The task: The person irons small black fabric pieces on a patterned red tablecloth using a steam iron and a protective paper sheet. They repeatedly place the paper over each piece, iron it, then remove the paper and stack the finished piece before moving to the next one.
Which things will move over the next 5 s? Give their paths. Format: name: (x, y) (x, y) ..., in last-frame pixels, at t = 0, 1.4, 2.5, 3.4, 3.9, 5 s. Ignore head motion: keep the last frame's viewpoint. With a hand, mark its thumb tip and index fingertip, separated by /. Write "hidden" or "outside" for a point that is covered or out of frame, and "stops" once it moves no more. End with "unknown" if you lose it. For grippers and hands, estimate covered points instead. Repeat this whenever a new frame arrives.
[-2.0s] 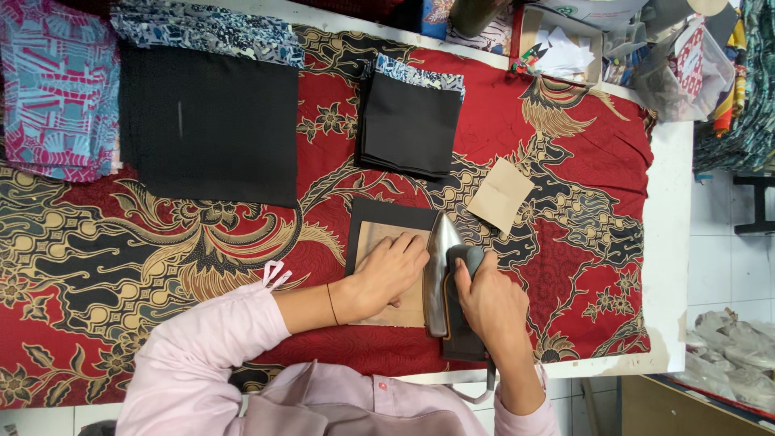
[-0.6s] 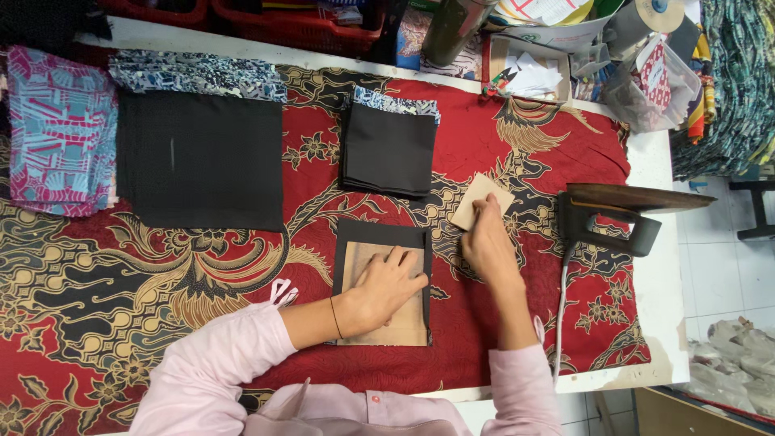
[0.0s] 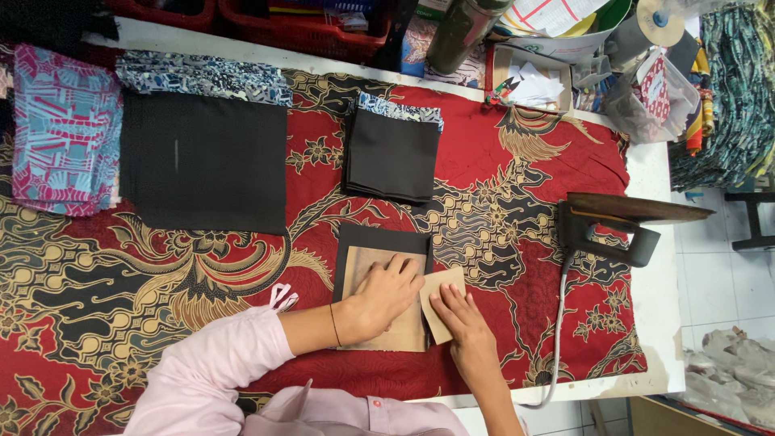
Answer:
steam iron: (618, 225) (618, 225) (618, 225) (489, 316) (379, 376) (368, 324)
small tan cardboard piece: (443, 303) (502, 195) stops
left hand: (384, 328)/(409, 279) (312, 297)/(324, 282) (341, 331)/(354, 286) (343, 329)/(358, 278) (345, 308)/(357, 278) (365, 239)/(360, 240)
right hand: (457, 326)/(432, 292) (366, 328)/(369, 277) (375, 326)/(377, 281) (504, 305)/(518, 295) (383, 384)/(404, 362) (363, 311)/(390, 307)

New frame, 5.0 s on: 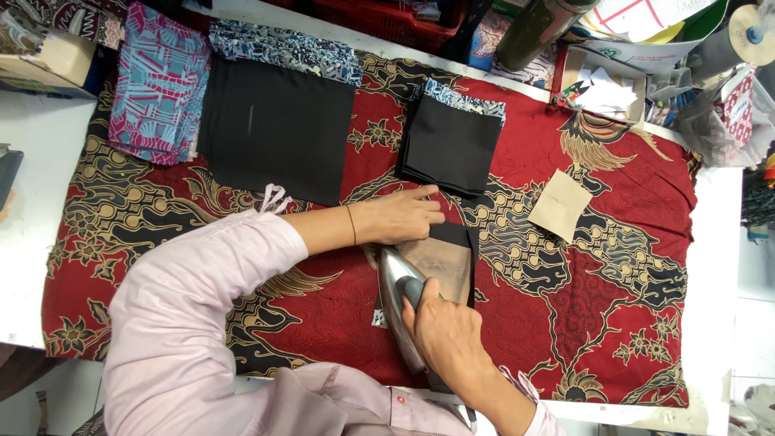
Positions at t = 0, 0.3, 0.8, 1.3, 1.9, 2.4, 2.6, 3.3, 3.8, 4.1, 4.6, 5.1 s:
steam iron: (412, 309) (412, 295) (418, 279) (436, 274) (666, 248) (675, 249) stops
small tan cardboard piece: (559, 205) (559, 205) (559, 205) (559, 205) (559, 205) (563, 190) (528, 197) (382, 256) (412, 237) (577, 204) stops
left hand: (415, 233)/(410, 233) (398, 219)/(404, 219) (389, 215)/(405, 205) (386, 302)/(395, 293) (393, 307)/(410, 291) (418, 310)/(421, 297) (424, 323)/(427, 307) (434, 327)/(430, 310) (438, 315)/(436, 306) (440, 298)/(465, 283) (447, 300)/(458, 285) (448, 299)/(466, 280)
right hand: (405, 299)/(431, 300) (407, 287)/(434, 288) (413, 258)/(440, 261) (431, 247)/(461, 248) (662, 265)/(687, 263) (564, 217)/(568, 182) (554, 229)/(534, 194) (410, 284)/(377, 260) (442, 252)/(414, 228) (563, 245)/(579, 209) (479, 244)/(486, 228) (488, 250)/(491, 242)

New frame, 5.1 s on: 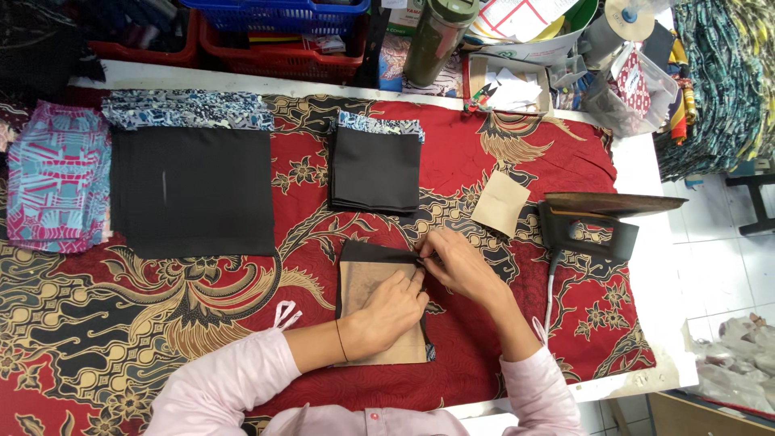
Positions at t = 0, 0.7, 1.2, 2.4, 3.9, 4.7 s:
steam iron: (596, 223) (596, 223) (596, 223) (454, 297) stops
small black fabric piece: (380, 253) (383, 260) (381, 271) (380, 270) (346, 273) (357, 269)
left hand: (401, 317)/(415, 293) (398, 321)/(409, 294) (401, 320)/(413, 297) (349, 291)/(348, 288) (333, 291)/(338, 272) (336, 293)/(338, 272)
right hand: (427, 261)/(428, 253) (431, 278)/(433, 252) (496, 271)/(514, 260) (441, 284)/(473, 266) (347, 263)/(347, 251) (351, 304)/(340, 285)

